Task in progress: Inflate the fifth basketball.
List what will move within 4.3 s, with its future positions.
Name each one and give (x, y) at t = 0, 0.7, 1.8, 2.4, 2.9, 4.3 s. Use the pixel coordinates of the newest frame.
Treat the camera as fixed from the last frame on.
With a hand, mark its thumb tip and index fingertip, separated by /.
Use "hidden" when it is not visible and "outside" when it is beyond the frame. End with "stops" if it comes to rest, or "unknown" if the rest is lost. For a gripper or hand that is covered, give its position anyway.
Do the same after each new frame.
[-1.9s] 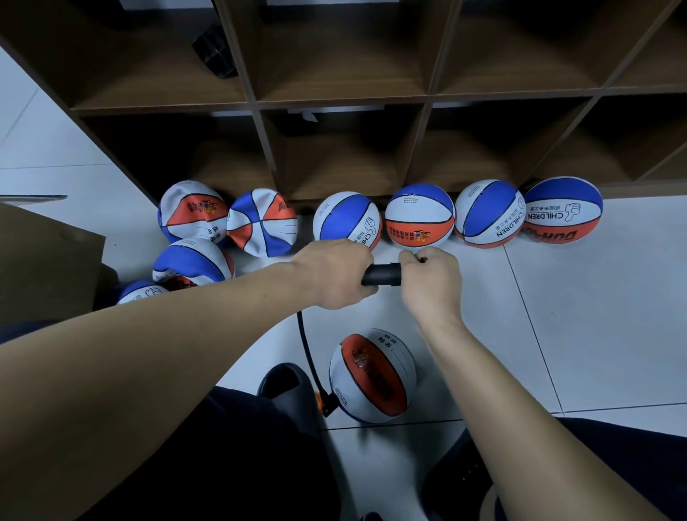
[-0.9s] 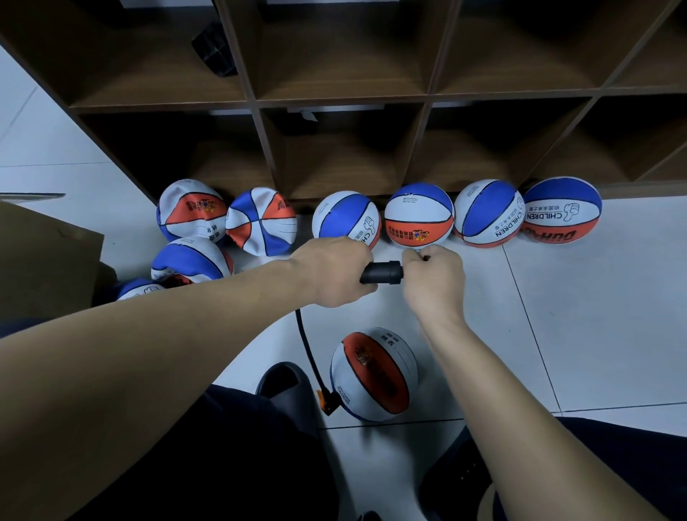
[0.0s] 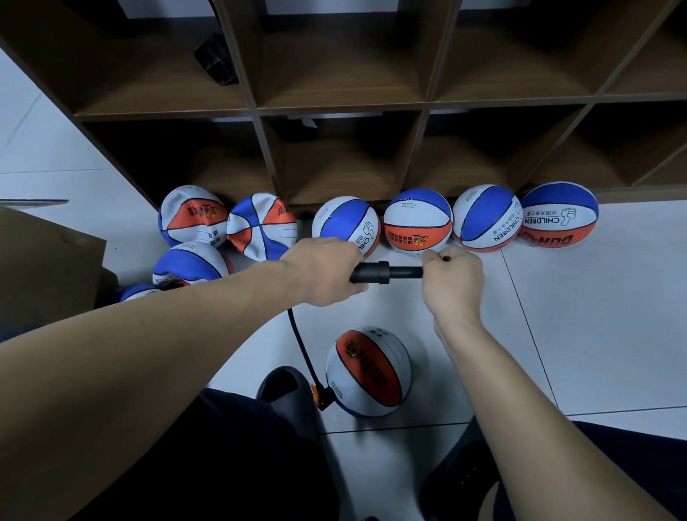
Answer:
right hand: (428, 256)/(441, 273) (437, 251)/(448, 266) (423, 241)/(431, 262) (421, 259)/(429, 276) (417, 246)/(424, 267) (455, 263)/(474, 270)

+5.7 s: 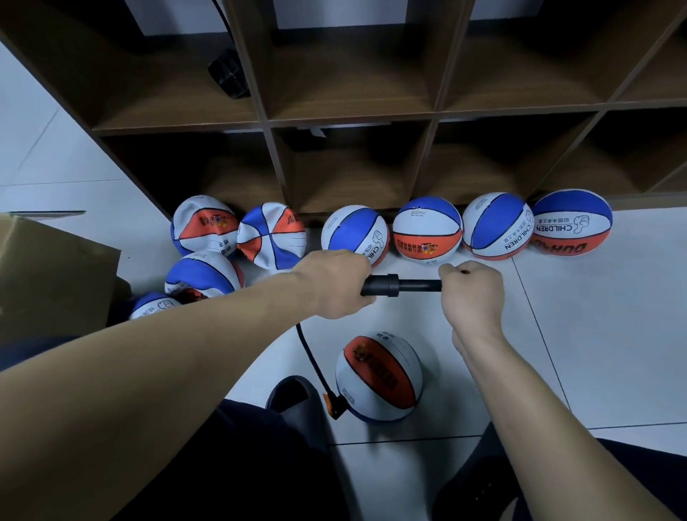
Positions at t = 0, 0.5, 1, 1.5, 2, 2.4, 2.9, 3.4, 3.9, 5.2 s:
left hand: (372, 291)/(353, 291) (384, 293)/(362, 290) (368, 282)/(348, 280) (382, 292)/(362, 290) (367, 290)/(347, 285) (379, 289)/(356, 287) (383, 296)/(362, 291) (371, 287)/(351, 286) (384, 295)/(363, 293) (386, 295)/(366, 292)
right hand: (445, 272)/(460, 287) (416, 268)/(422, 286) (462, 270)/(482, 280) (419, 268)/(420, 287) (464, 271)/(478, 279) (441, 272)/(449, 289) (418, 264)/(422, 283) (458, 270)/(473, 284) (417, 265)/(423, 284) (419, 265)/(422, 284)

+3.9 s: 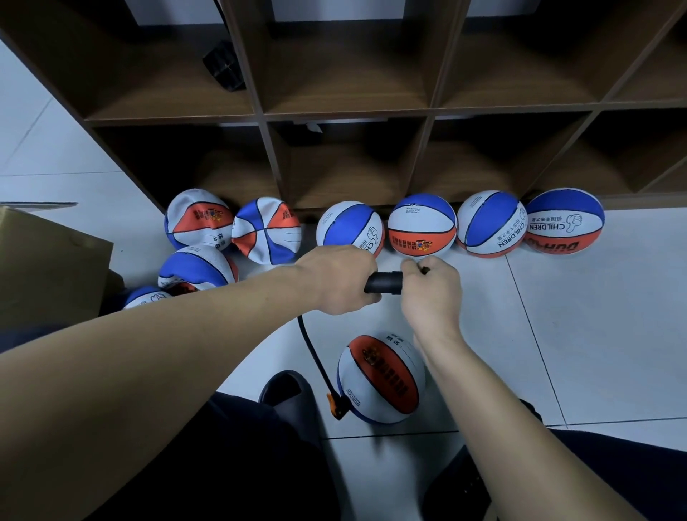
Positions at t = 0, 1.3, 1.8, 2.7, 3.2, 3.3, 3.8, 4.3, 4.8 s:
left hand: (377, 290)/(356, 288) (380, 291)/(359, 287) (366, 282)/(344, 279) (377, 288)/(357, 285) (366, 281)/(345, 280) (370, 282)/(349, 282) (378, 291)/(358, 289) (362, 284)/(343, 280) (378, 291)/(355, 288)
right hand: (410, 261)/(415, 280) (412, 261)/(415, 280) (464, 261)/(471, 274) (418, 253)/(427, 277) (457, 262)/(466, 278) (446, 261)/(454, 280) (409, 256)/(405, 279) (453, 264)/(468, 273) (411, 266)/(417, 282)

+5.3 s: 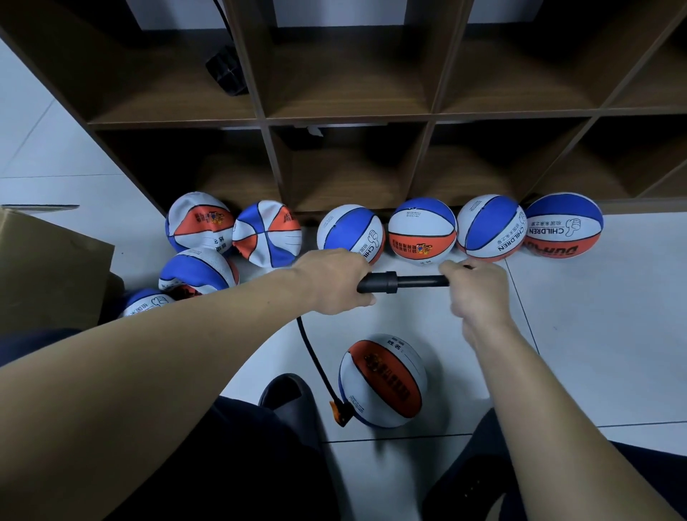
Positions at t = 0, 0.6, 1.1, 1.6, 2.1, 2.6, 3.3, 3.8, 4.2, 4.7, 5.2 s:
black hand pump with hose: (374, 283) (370, 281) (372, 288) (363, 282) (378, 286) (366, 278) (376, 283) (374, 274) (368, 272) (377, 275) (352, 262)
left hand: (373, 294)/(352, 289) (371, 285)/(351, 285) (377, 298)/(354, 292) (364, 286)/(343, 285) (382, 293)/(358, 292) (364, 287)/(345, 285) (381, 288)/(358, 288) (373, 285)/(350, 283) (367, 278)/(345, 277) (379, 280)/(358, 279) (353, 276)/(330, 274)
right hand: (443, 267)/(452, 276) (426, 268)/(436, 285) (412, 273)/(418, 288) (450, 276)/(462, 289) (409, 267)/(409, 283) (450, 264)/(459, 278) (413, 265)/(419, 281) (450, 253)/(456, 269) (444, 258)/(453, 273) (407, 248)/(401, 268) (376, 291)/(380, 293)

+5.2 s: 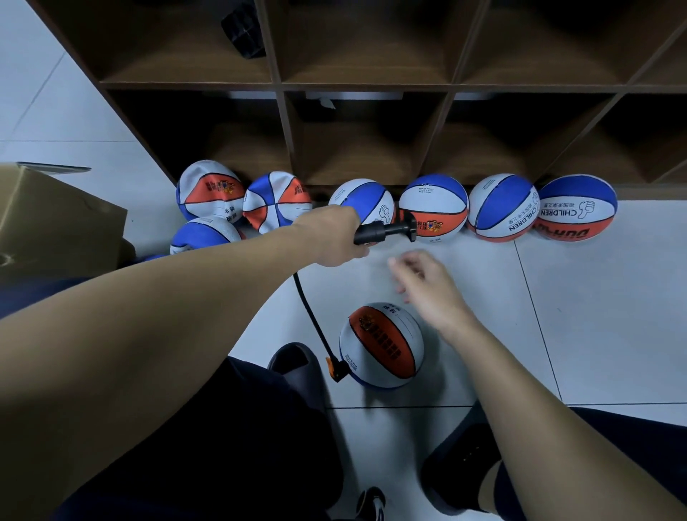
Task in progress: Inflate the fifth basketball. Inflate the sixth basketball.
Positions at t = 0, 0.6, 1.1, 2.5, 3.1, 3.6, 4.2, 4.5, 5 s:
black hand pump with hose: (365, 233) (340, 244) (355, 279) (390, 292) (390, 208) (468, 194) (461, 198) (407, 176) (223, 178)
blue, white and orange basketball: (382, 346) (386, 325) (387, 312) (404, 323) (431, 312) (552, 266) (551, 258) (558, 259) (558, 262)
left hand: (366, 247)/(342, 244) (343, 260)/(322, 255) (365, 302)/(345, 296) (378, 304)/(376, 304) (381, 234)/(374, 224) (459, 215)/(452, 208) (454, 216)/(449, 211) (398, 198)/(396, 192) (228, 209)/(212, 198)
right hand: (389, 261)/(392, 264) (379, 353)/(373, 293) (375, 307)/(390, 278) (376, 340)/(387, 288) (406, 328)/(451, 271) (526, 272)/(584, 231) (538, 257)/(573, 228) (539, 238)/(553, 226) (320, 218)/(328, 202)

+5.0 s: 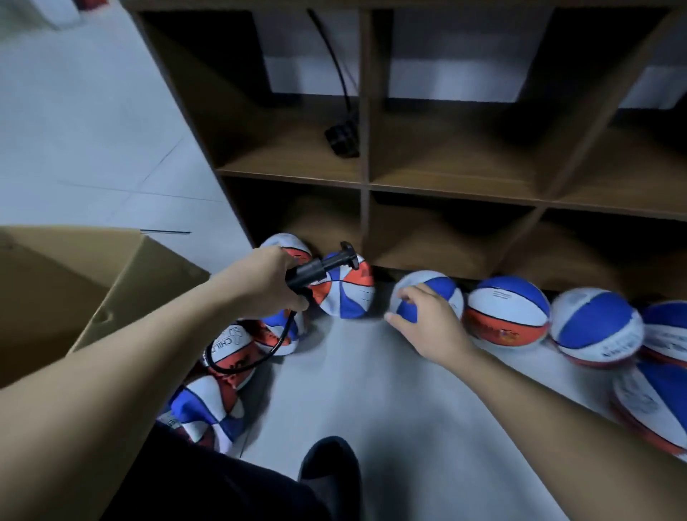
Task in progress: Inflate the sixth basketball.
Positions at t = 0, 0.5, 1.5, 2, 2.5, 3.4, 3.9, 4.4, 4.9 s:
black hand pump with hose: (304, 275) (289, 261) (347, 236) (496, 293) (489, 303) (487, 323) (487, 325) (483, 350) (450, 328)
deflated blue, white and orange basketball: (342, 287) (337, 287) (387, 335) (514, 403) (521, 392) (509, 394) (507, 399) (493, 411) (453, 401)
left hand: (303, 304)/(290, 293) (288, 285)/(278, 279) (354, 264)/(354, 257) (507, 327)/(504, 317) (502, 338)/(497, 327) (487, 352)/(487, 344) (493, 356)/(489, 355) (478, 381)/(473, 372) (455, 354)/(440, 342)
right hand: (386, 315)/(397, 299) (337, 276)/(349, 248) (370, 316)/(396, 292) (517, 386)/(535, 359) (522, 378)/(542, 362) (500, 380)/(525, 372) (501, 376)/(530, 385) (484, 392)/(500, 365) (449, 404)/(456, 388)

